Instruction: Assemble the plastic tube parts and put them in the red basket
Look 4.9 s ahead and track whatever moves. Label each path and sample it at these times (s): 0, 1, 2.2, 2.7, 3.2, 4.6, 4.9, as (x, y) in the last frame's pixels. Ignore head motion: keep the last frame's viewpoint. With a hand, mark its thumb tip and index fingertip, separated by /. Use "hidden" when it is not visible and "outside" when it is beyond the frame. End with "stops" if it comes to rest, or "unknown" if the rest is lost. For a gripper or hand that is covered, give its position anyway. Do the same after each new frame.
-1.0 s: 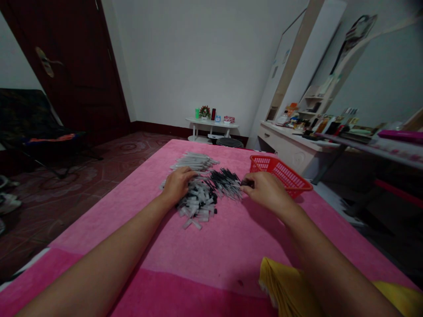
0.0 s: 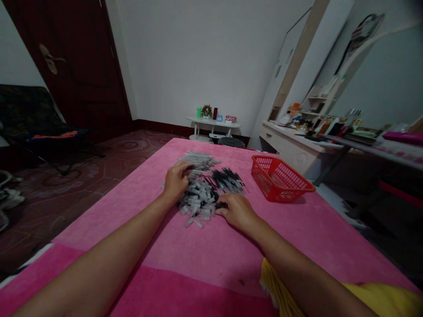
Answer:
translucent pen barrel: (190, 167) (203, 176) (208, 180) (211, 182) (214, 185) stops
left hand: (190, 170)/(196, 167) (199, 180)/(210, 178) (199, 185)/(212, 181) (201, 186)/(214, 184) stops
right hand: (218, 212)/(217, 209) (227, 187)/(227, 184) (227, 190)/(226, 188) (228, 189)/(226, 187) (231, 183)/(232, 201) (228, 187)/(229, 197) (227, 188)/(228, 197)

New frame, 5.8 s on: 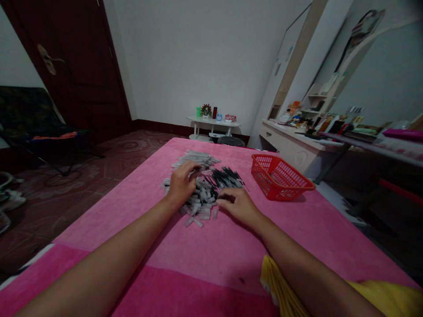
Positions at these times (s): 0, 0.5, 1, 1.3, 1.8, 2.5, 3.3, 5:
translucent pen barrel: (194, 171) (188, 166) (198, 174) (200, 175) (205, 180) (208, 178) hidden hidden
translucent pen cap: hidden (217, 199) (225, 187) (226, 186) (228, 187) (226, 191) hidden hidden
left hand: (200, 173)/(202, 170) (199, 167)/(193, 165) (209, 174)/(202, 172) (211, 174)/(205, 175) (215, 178)/(205, 178) (218, 181)/(208, 178) (184, 174)/(188, 172) (190, 176)/(199, 172)
right hand: (217, 200)/(217, 204) (219, 202)/(216, 201) (227, 188)/(225, 186) (228, 187)/(226, 184) (231, 187)/(228, 187) (223, 193)/(227, 198) unknown

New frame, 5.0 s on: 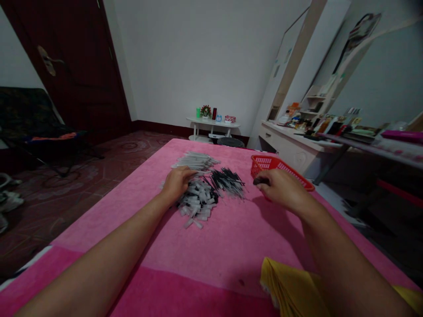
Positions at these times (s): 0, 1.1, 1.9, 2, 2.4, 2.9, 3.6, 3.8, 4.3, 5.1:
translucent pen barrel: (192, 173) (199, 176) (191, 169) (190, 169) (197, 175) (199, 175) (199, 177) (199, 178) (202, 177) (204, 179)
left hand: (190, 177)/(198, 174) (198, 180)/(206, 178) (195, 171)/(199, 166) (194, 171)/(198, 166) (197, 178)/(204, 174) (199, 180)/(206, 176) (199, 181)/(205, 177) (198, 181)/(205, 177) (198, 182)/(207, 178) (198, 185)/(210, 180)
right hand: (260, 185)/(255, 186) (250, 186)/(243, 184) (223, 195)/(218, 192) (221, 198)/(215, 194) (219, 198)/(213, 194) (220, 186)/(218, 185) (202, 204)/(197, 201) (197, 212)/(192, 204) (216, 189)/(211, 185) (220, 186)/(218, 182)

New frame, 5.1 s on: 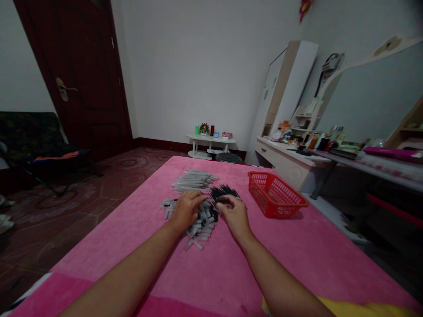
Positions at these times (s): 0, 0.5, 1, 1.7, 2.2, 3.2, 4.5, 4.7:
translucent pen barrel: (204, 197) (207, 200) (212, 203) (210, 203) (211, 202) (210, 200) (190, 188) (191, 188)
left hand: (197, 204)/(209, 198) (200, 206)/(210, 202) (201, 205)/(212, 204) (198, 206)/(211, 203) (200, 206)/(212, 203) (198, 204)/(210, 200) (194, 185)/(193, 186) (197, 186)/(195, 186)
right hand: (219, 204)/(217, 200) (221, 206)/(217, 203) (220, 201)/(220, 212) (218, 203)/(218, 211) (218, 201)/(220, 211) (218, 201)/(219, 213) (216, 207)/(213, 203) (215, 207)/(213, 204)

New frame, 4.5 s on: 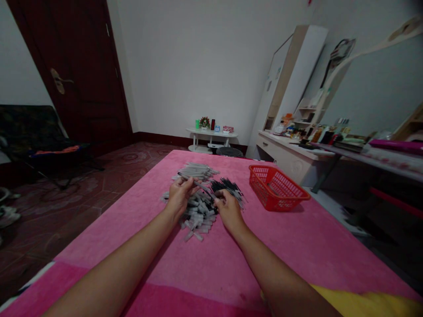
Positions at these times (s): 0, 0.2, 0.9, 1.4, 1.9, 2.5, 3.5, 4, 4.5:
translucent pen barrel: (190, 180) (192, 181) (193, 183) (196, 184) (201, 187) (203, 187) (272, 185) hidden hidden
left hand: (194, 178)/(193, 179) (197, 179)/(195, 179) (197, 179)/(194, 180) (202, 180)/(197, 180) (204, 182)/(199, 184) (207, 186)/(202, 184) (184, 188)/(187, 185) (184, 190)/(186, 188) (184, 192)/(186, 189)
right hand: (216, 200)/(213, 196) (216, 200)/(213, 196) (218, 199)/(215, 195) (219, 196)/(216, 192) (223, 194)/(220, 192) (220, 198)/(223, 202) (278, 186)/(283, 189) (269, 173)/(268, 173) (230, 205)/(229, 205)

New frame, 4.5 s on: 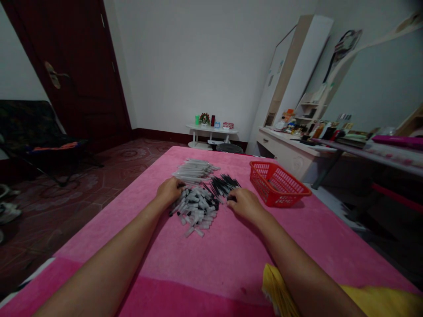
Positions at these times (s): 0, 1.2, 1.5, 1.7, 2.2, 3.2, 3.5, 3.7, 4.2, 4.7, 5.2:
translucent pen barrel: hidden hidden hidden hidden (181, 180) (189, 180) (191, 180) (195, 181) (191, 178) (186, 176) (192, 180)
black pen refill: hidden hidden hidden hidden hidden (234, 186) (234, 185) (229, 184) (219, 182) hidden hidden
left hand: (184, 188)/(186, 186) (183, 186)/(185, 185) (183, 188)/(185, 185) (180, 185)/(183, 183) (181, 182)/(186, 179) (181, 188)/(193, 181) (182, 187)/(194, 182) (185, 187)/(196, 183) (189, 182)/(195, 177) (188, 180)/(191, 175) (191, 184)/(197, 180)
right hand: (231, 201)/(230, 202) (227, 204)/(227, 205) (226, 205)/(227, 205) (223, 208)/(227, 206) (233, 200)/(230, 200) (239, 189)/(233, 187) (238, 187)/(233, 186) (236, 187)/(231, 185) (224, 187)/(222, 184) (220, 205)/(215, 199) (218, 203)/(216, 200)

